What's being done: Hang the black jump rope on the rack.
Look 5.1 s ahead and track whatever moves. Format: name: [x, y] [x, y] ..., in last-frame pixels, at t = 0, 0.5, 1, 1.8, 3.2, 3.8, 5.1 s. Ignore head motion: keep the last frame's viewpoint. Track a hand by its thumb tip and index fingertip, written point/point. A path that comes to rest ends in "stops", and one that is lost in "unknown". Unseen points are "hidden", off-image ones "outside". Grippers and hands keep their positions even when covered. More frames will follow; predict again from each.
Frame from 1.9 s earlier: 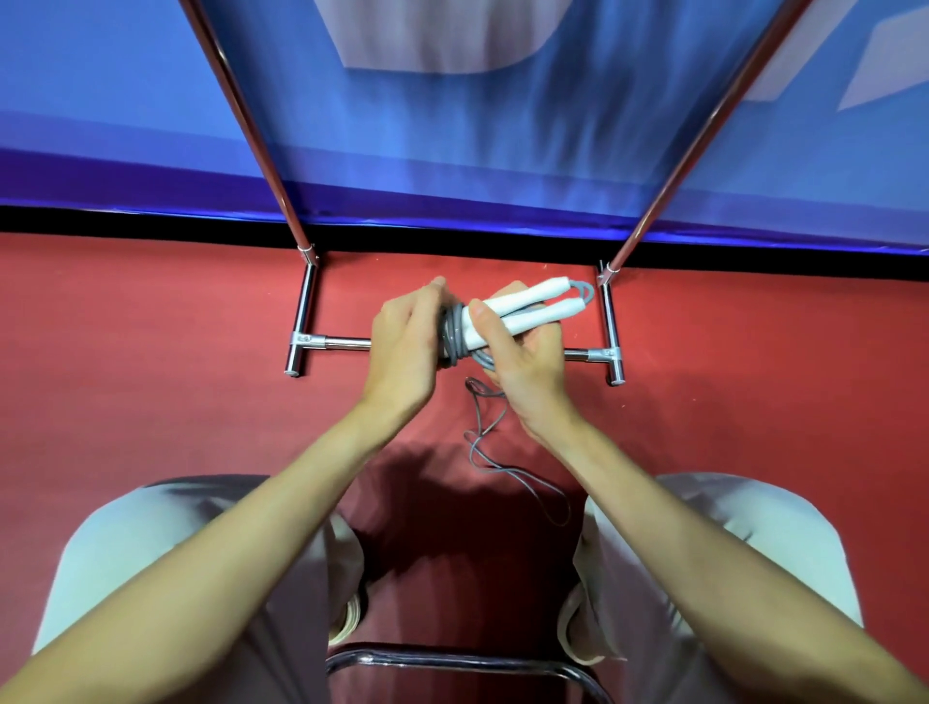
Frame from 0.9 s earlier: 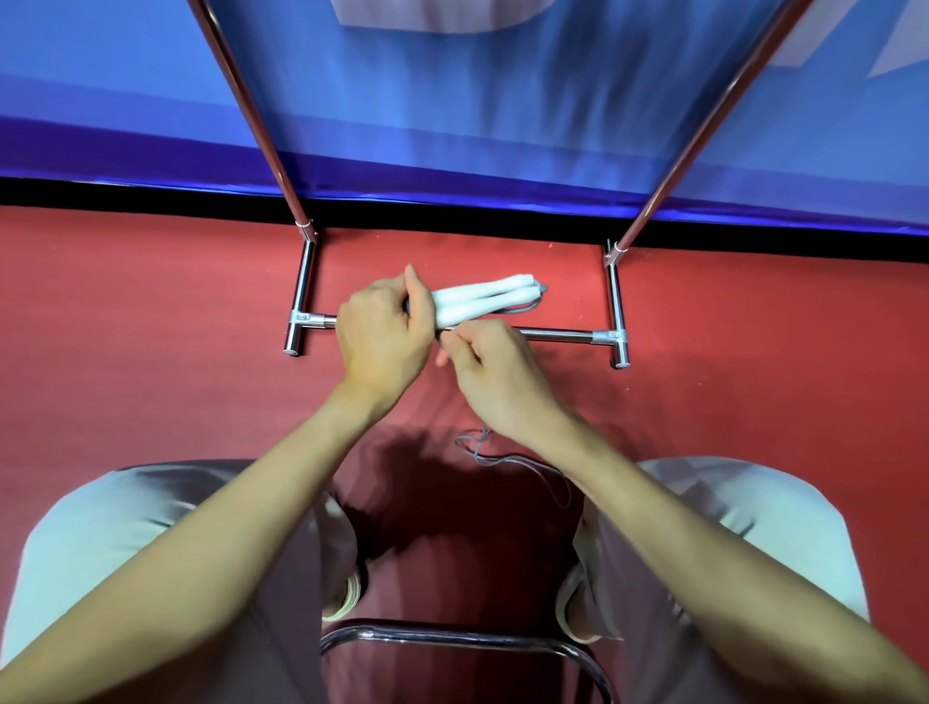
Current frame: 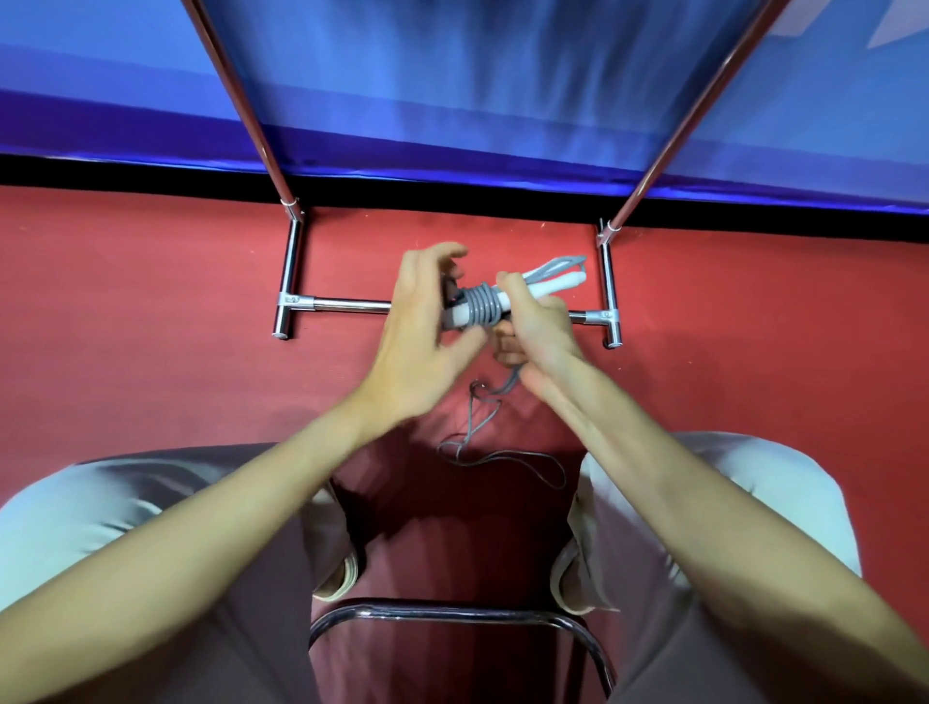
gray jump rope with white handles: [501, 302] [475, 293] [446, 281] [478, 318] [440, 295] [457, 284] [475, 290]
left hand: [477, 325]/[471, 259] [445, 270]/[471, 331] [402, 260]/[424, 306] [466, 323]/[445, 334] [386, 245]/[390, 297] [444, 253]/[454, 259] [472, 313]/[466, 286]
right hand: [497, 281]/[507, 304] [463, 277]/[478, 330] [467, 258]/[459, 342] [475, 296]/[490, 330] [452, 278]/[460, 330] [480, 265]/[463, 315] [488, 248]/[481, 313]

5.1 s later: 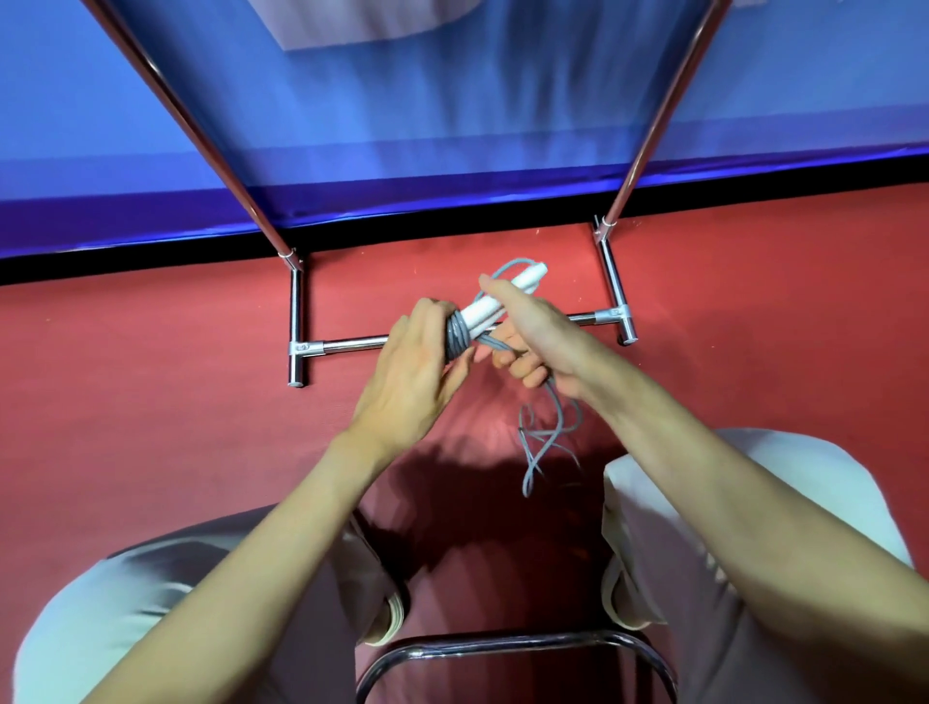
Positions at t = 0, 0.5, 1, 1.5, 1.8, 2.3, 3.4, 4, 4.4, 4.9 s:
gray jump rope with white handles: [467, 324] [485, 294] [451, 319] [419, 301] [423, 322] [434, 379] [448, 323] [460, 359] [483, 407] [456, 428]
left hand: [468, 345]/[458, 320] [452, 287]/[434, 277] [440, 273]/[484, 346] [396, 302]/[419, 322] [392, 310]/[415, 349] [407, 347]/[402, 382] [423, 309]/[453, 363] [438, 342]/[434, 389] [514, 412]/[460, 401] [469, 426]/[425, 427]
right hand: [473, 280]/[477, 346] [475, 269]/[499, 303] [440, 304]/[480, 343] [462, 324]/[452, 346] [455, 349]/[472, 362] [450, 366]/[457, 370] [517, 274]/[544, 332] [479, 344]/[486, 377] [491, 370]/[523, 399] [507, 359]/[571, 382]

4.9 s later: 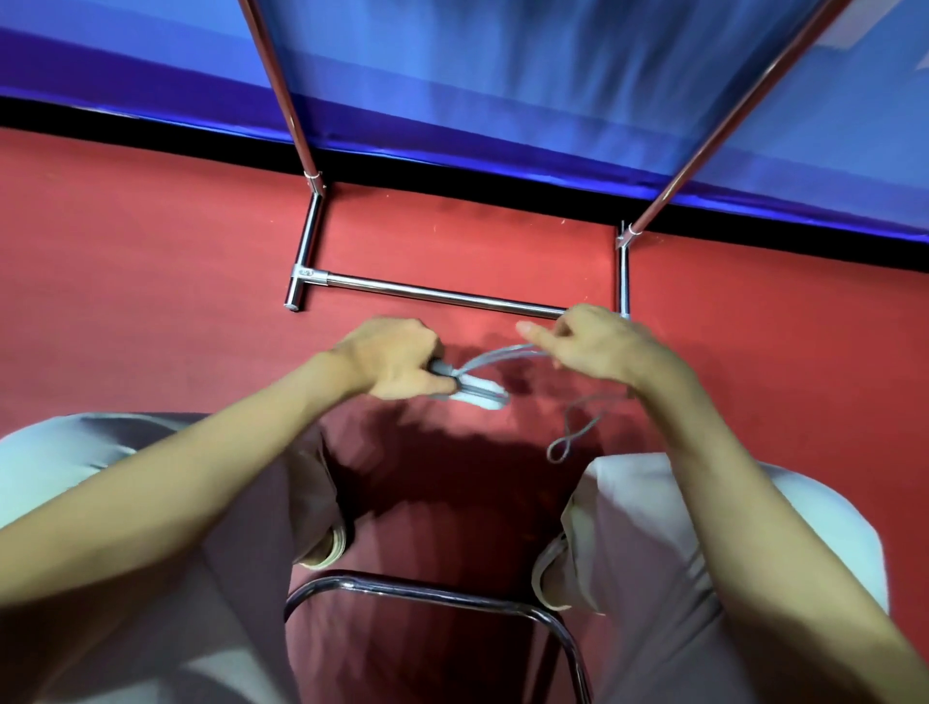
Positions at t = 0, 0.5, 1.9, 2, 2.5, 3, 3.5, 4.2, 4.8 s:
gray jump rope with white handles: [447, 377] [463, 406] [480, 335] [480, 339] [486, 397] [444, 433] [469, 399] [449, 334] [472, 387]
left hand: [460, 379]/[417, 370] [476, 402]/[436, 402] [501, 348]/[473, 339] [497, 352]/[470, 331] [509, 407]/[480, 374] [447, 439]/[415, 414] [504, 390]/[478, 415] [467, 297]/[448, 341] [494, 398]/[451, 387]
right hand: [513, 324]/[566, 361] [545, 318]/[573, 349] [509, 326]/[523, 359] [502, 331]/[516, 367] [500, 379]/[507, 404] [526, 437]/[539, 422] [557, 352]/[567, 374] [510, 328]/[522, 359] [491, 340]/[520, 368]

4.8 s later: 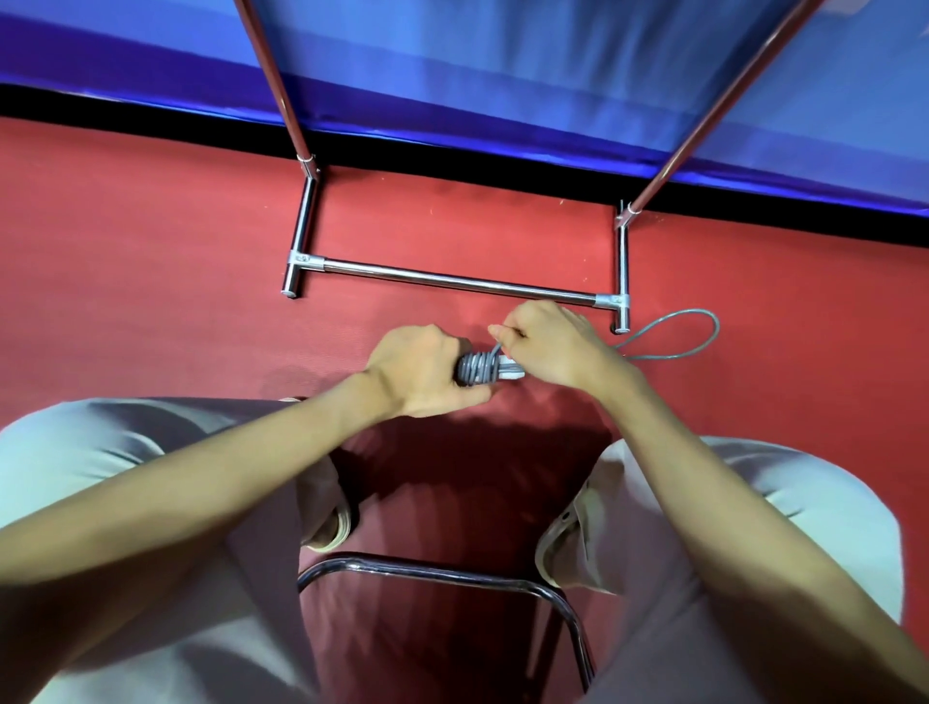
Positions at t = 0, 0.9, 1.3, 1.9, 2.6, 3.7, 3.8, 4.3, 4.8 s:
gray jump rope with white handles: [473, 369] [453, 295] [454, 298] [495, 283] [486, 277] [446, 264] [446, 268] [455, 267] [481, 328]
left hand: [495, 380]/[452, 369] [466, 255]/[468, 321] [469, 265]/[447, 317] [473, 310]/[482, 255] [491, 203]/[486, 277] [464, 227]/[458, 268] [462, 232]/[460, 270] [470, 228]/[457, 244] [512, 301]/[492, 310]
right hand: [491, 321]/[520, 349] [550, 245]/[571, 294] [500, 288]/[498, 312] [510, 246]/[526, 304] [524, 232]/[565, 279] [528, 247]/[511, 267] [528, 247]/[509, 266] [519, 268]/[518, 258] [524, 285]/[525, 298]

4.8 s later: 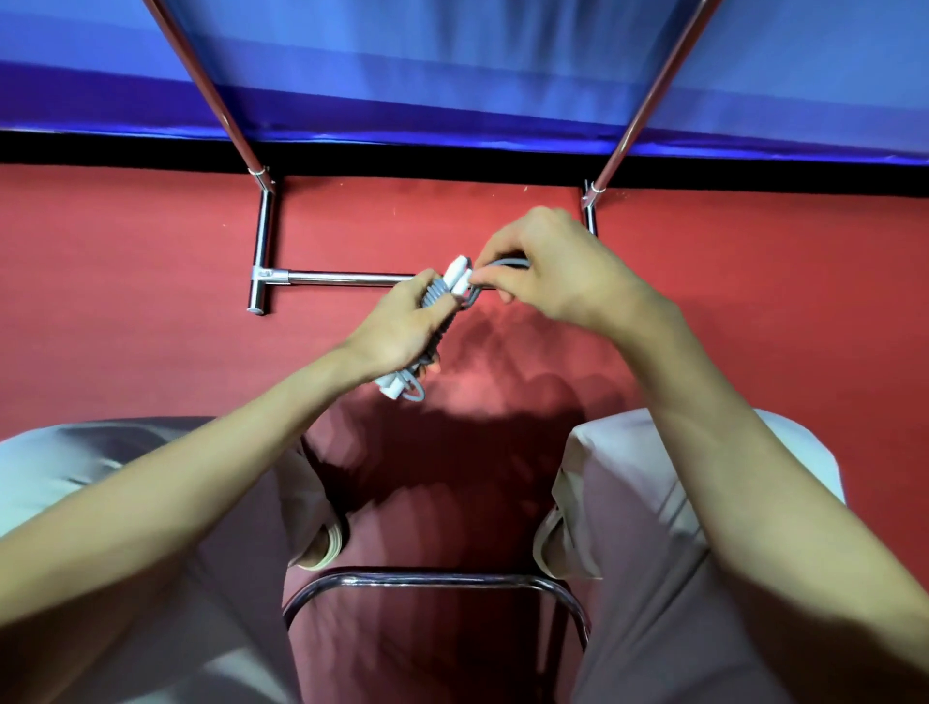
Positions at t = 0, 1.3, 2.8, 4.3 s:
gray jump rope with white handles: [433, 322] [439, 369] [409, 268] [420, 268]
left hand: [464, 291]/[446, 302] [488, 325]/[467, 354] [407, 204]/[433, 225] [429, 215]/[446, 203]
right hand: [468, 273]/[472, 285] [483, 296]/[489, 299] [440, 213]/[437, 185] [458, 203]/[449, 188]

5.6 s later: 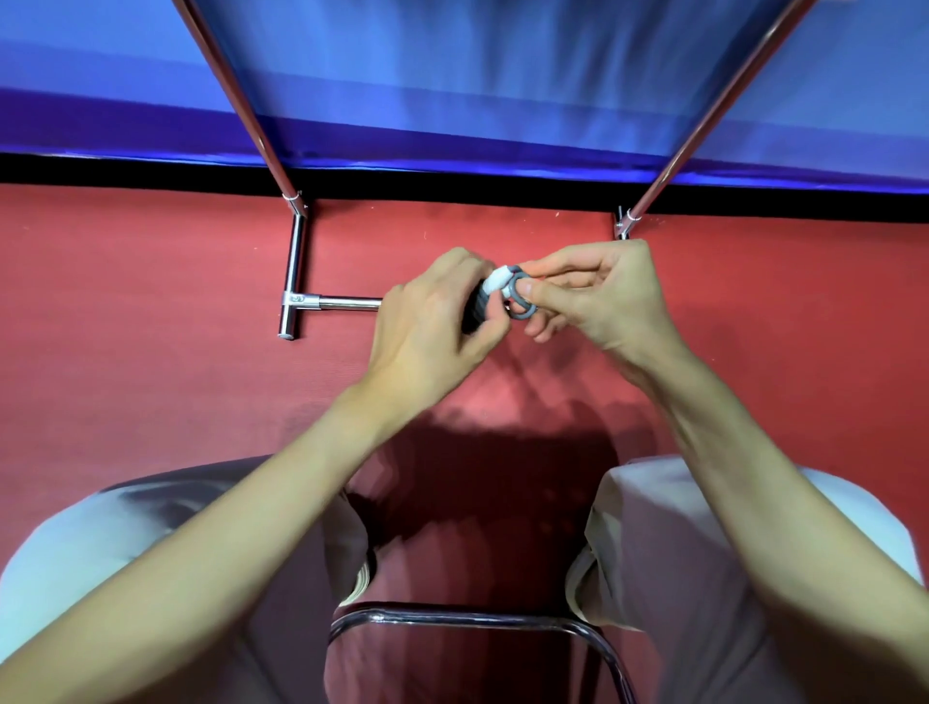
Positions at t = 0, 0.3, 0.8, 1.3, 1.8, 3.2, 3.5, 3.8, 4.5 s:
gray jump rope with white handles: [485, 300] [479, 304] [464, 304] [463, 304] [467, 313] [471, 330] [481, 299] [494, 310] [466, 328]
left hand: [499, 292]/[491, 287] [508, 279]/[500, 295] [498, 275]/[490, 294] [500, 277]/[493, 291] [504, 287]/[482, 307] [507, 273]/[505, 277] [507, 288]/[499, 296] [517, 301]/[517, 294] [497, 260]/[505, 262]
right hand: [517, 286]/[516, 275] [519, 295]/[526, 291] [516, 287]/[511, 284] [522, 295]/[522, 282] [505, 293]/[510, 290] [521, 274]/[511, 254] [515, 284]/[524, 278] [536, 287]/[548, 282] [506, 278]/[509, 245]

